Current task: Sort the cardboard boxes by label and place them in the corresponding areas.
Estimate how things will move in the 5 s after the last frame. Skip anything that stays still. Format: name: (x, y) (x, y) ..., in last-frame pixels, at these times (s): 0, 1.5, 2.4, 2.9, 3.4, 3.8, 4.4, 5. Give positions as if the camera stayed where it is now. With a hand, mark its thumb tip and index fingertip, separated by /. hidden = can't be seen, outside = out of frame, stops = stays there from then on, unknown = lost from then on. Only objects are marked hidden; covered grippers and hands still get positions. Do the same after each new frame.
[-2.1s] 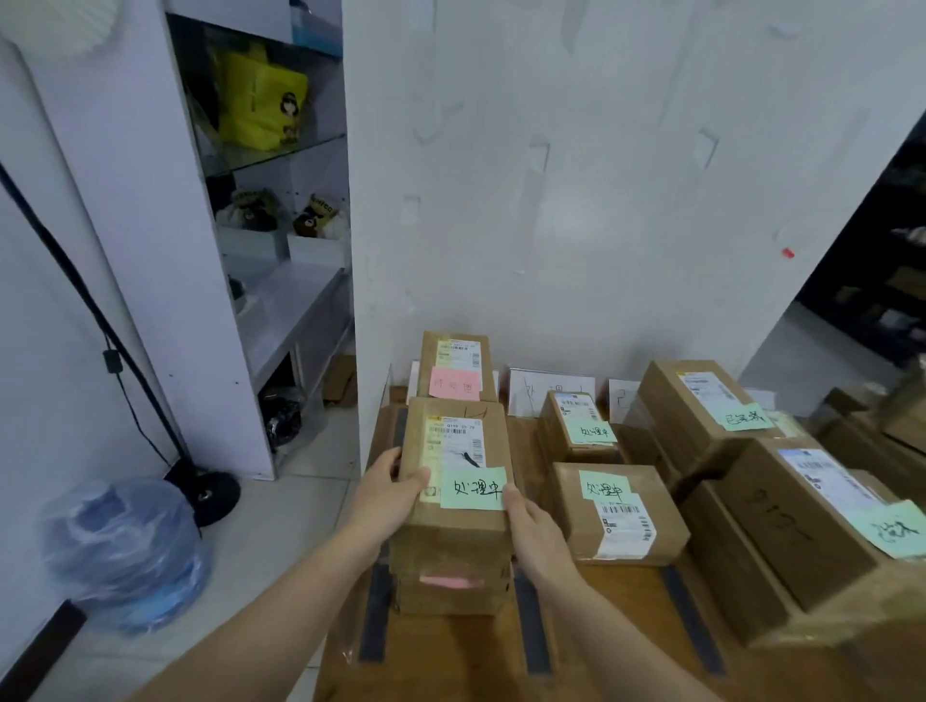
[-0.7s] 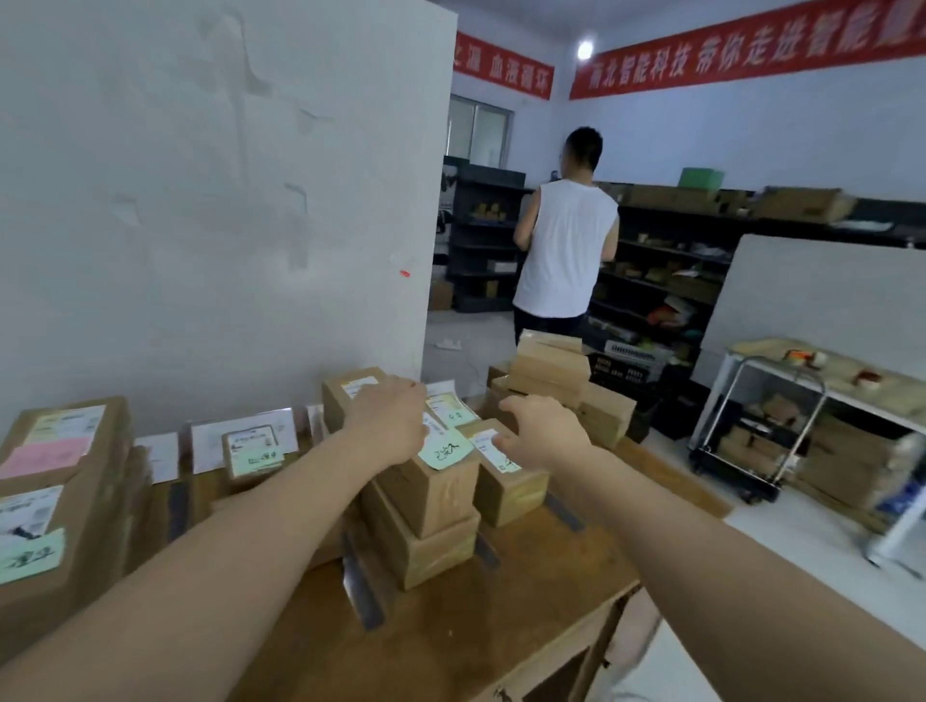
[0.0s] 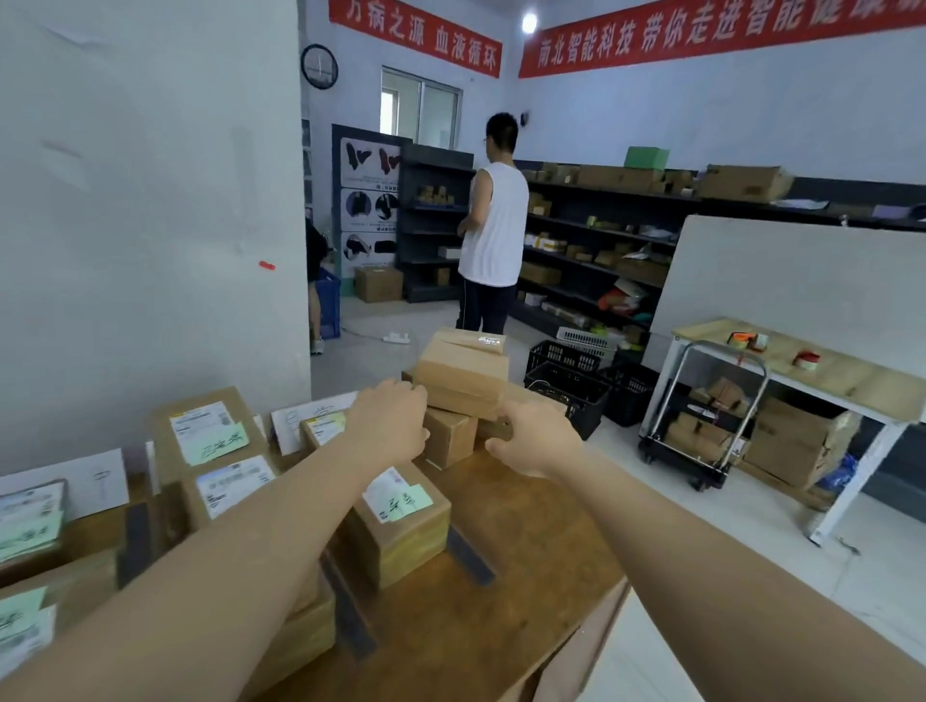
cardboard box with green 已完成 note: (460, 376) (467, 375) (469, 348) (455, 342) (430, 365) (367, 376) (258, 384) (204, 381)
left hand: (430, 424)/(422, 402) (441, 368)/(421, 354) (452, 319)/(442, 321) (463, 348)/(437, 344) (441, 356)/(416, 352) (373, 379)/(346, 378) (232, 380)/(213, 368) (168, 369)/(172, 365)
right hand: (486, 440)/(494, 419) (486, 382)/(501, 364) (514, 347)/(508, 354) (509, 338)/(502, 354) (488, 346)/(469, 365) (435, 357)/(420, 378) (333, 364)/(320, 388) (256, 370)/(256, 374)

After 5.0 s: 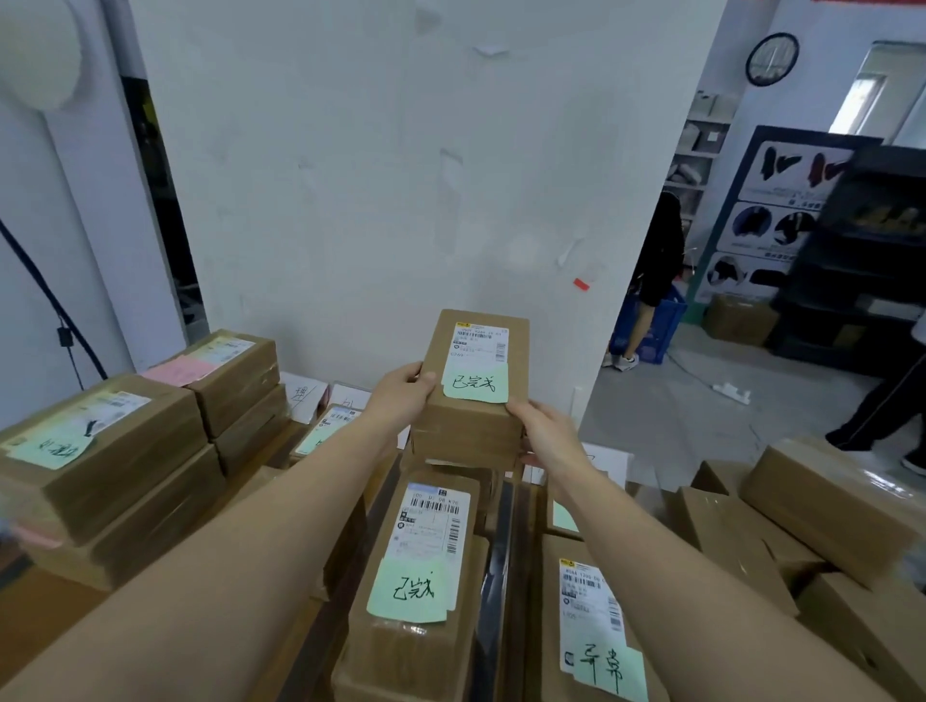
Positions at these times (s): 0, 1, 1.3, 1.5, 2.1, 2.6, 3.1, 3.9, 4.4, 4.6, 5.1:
cardboard box with green 待处理 note: (868, 634) (868, 634) (868, 634) (868, 634) (868, 634) (868, 634) outside outside outside outside outside
left hand: (431, 369)/(441, 365) (451, 380)/(447, 364) (549, 416)/(543, 396) (642, 462)/(628, 438) outside/(906, 599) outside/(917, 641) outside/(884, 666) (899, 701)/(910, 681) outside outside outside
right hand: (506, 402)/(504, 406) (510, 423)/(535, 417) (600, 462)/(622, 440) (700, 517)/(726, 489) outside outside outside outside outside outside outside

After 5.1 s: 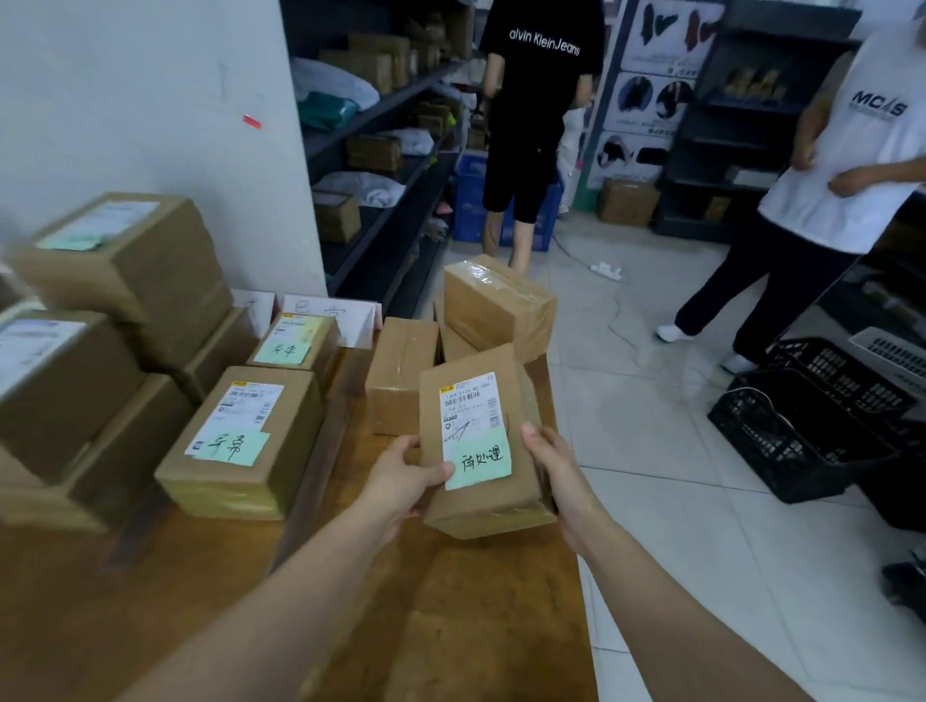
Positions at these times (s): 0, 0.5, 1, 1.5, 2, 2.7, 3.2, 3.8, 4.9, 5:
cardboard box with green 待处理 note: (485, 441) (301, 396) (55, 395) outside outside outside outside outside outside outside
left hand: (456, 463)/(425, 438) (254, 422)/(228, 393) outside outside outside outside outside outside outside outside
right hand: (514, 420)/(522, 422) (341, 389)/(373, 375) (71, 377)/(144, 376) outside outside outside outside outside outside outside

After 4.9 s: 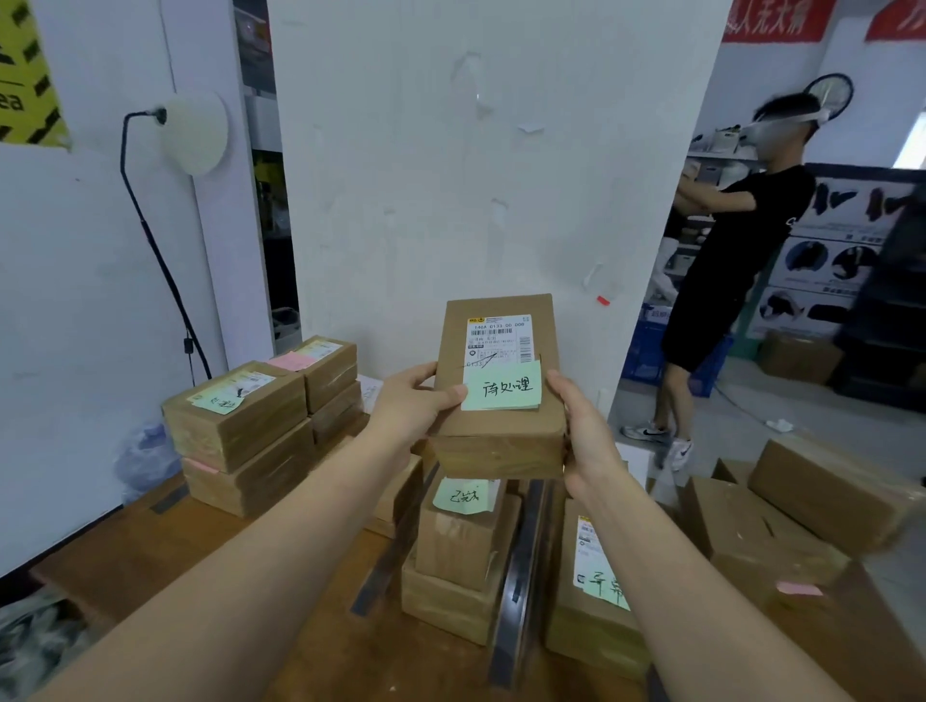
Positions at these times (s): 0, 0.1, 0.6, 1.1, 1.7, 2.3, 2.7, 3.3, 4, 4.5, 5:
cardboard box with green 处理中 note and black scribble: (234, 412) (234, 412) (234, 412) (234, 412) (234, 412) (234, 412) (234, 412) (248, 414) (190, 327) (191, 310) (235, 310)
cardboard box with green 待处理 note: (501, 385) (512, 387) (484, 406) (397, 411) (294, 384) (276, 361) (272, 363) (262, 364) (218, 379) (217, 409) (222, 411)
left hand: (465, 386)/(449, 361) (476, 387)/(460, 362) (444, 402)/(438, 376) (355, 409)/(346, 391) (243, 364)/(254, 361) (233, 352)/(255, 351) (210, 381)/(200, 368) (208, 401)/(205, 405) (141, 331)/(142, 339) (134, 318)/(143, 324) (175, 318)/(180, 319)
right hand: (542, 372)/(530, 381) (552, 372)/(541, 384) (521, 393)/(542, 412) (426, 397)/(459, 407) (318, 366)/(348, 382) (296, 338)/(326, 360) (294, 346)/(318, 364) (294, 355)/(301, 365) (241, 376)/(263, 387) (237, 405)/(261, 418) (249, 399)/(276, 419)

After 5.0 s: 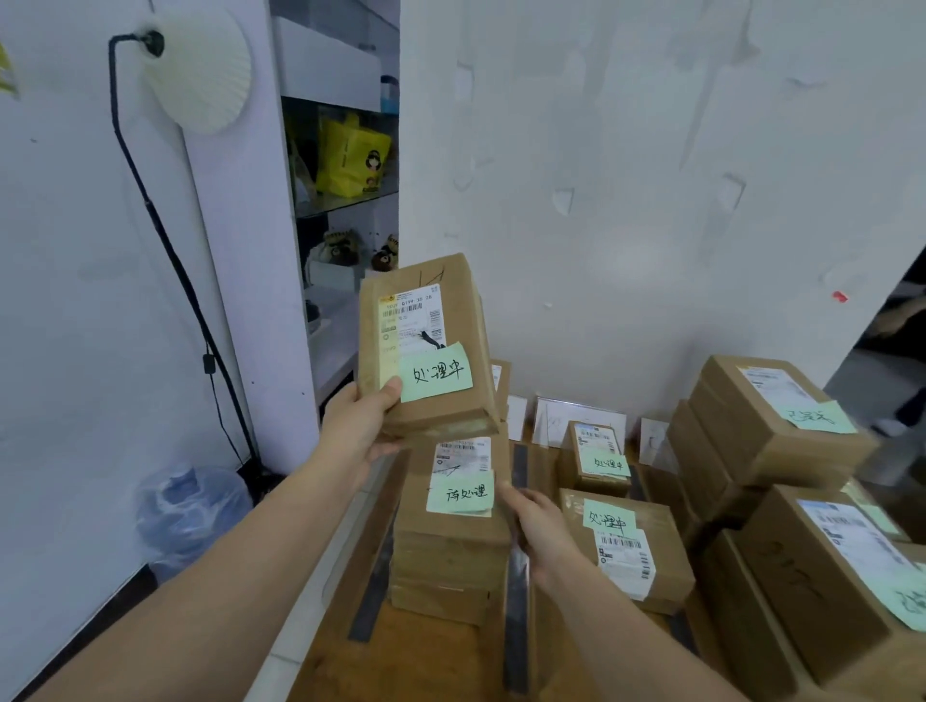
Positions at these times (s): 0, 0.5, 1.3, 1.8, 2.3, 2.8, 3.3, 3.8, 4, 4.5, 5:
cardboard box with green 处理中 note and black scribble: (427, 347) (584, 359) (621, 409) (613, 418) (628, 424) stops
cardboard box with green 待处理 note: (456, 499) (470, 465) (470, 465) (470, 465) (470, 465) (470, 465) hidden hidden hidden hidden hidden
left hand: (401, 382)/(392, 378) (562, 385)/(546, 381) (594, 410)/(584, 416) (585, 409)/(578, 420) (625, 399)/(612, 378) (835, 418)/(823, 389) outside outside outside outside outside
right hand: (495, 479)/(508, 492) (658, 393)/(636, 396) (665, 418)/(655, 426) (653, 421)/(642, 436) (682, 416)/(683, 412) (896, 460)/(904, 431) outside outside outside outside outside

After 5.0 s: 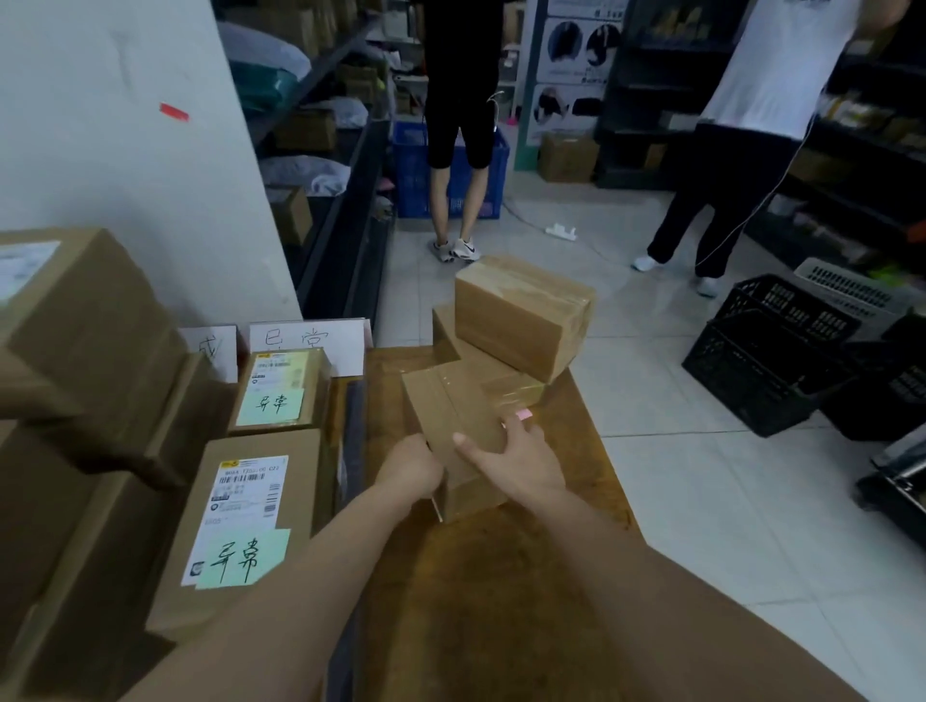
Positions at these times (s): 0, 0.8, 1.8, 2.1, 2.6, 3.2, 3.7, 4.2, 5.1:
narrow cardboard box with green 异常 note: (457, 434) (515, 466) (366, 476) (295, 425) (267, 345) (265, 353) (250, 351) stops
taped cardboard box with handwritten numbers: (522, 317) (522, 317) (522, 317) (522, 317) (522, 317) (522, 317) (522, 317) (519, 316) (472, 353)
left hand: (440, 454)/(446, 460) (396, 447)/(427, 468) (289, 485)/(300, 483) (215, 420)/(241, 423) (202, 330)/(222, 335) (209, 338)/(224, 343) (316, 306)/(298, 282) (512, 341)/(493, 316) (498, 329)/(485, 356)
right hand: (453, 430)/(502, 412) (582, 499)/(546, 509) (366, 551)/(361, 492) (252, 461)/(291, 429) (259, 360)/(286, 332) (252, 356)/(280, 334) (419, 316)/(443, 295) (552, 323)/(575, 277) (521, 341)/(504, 333)

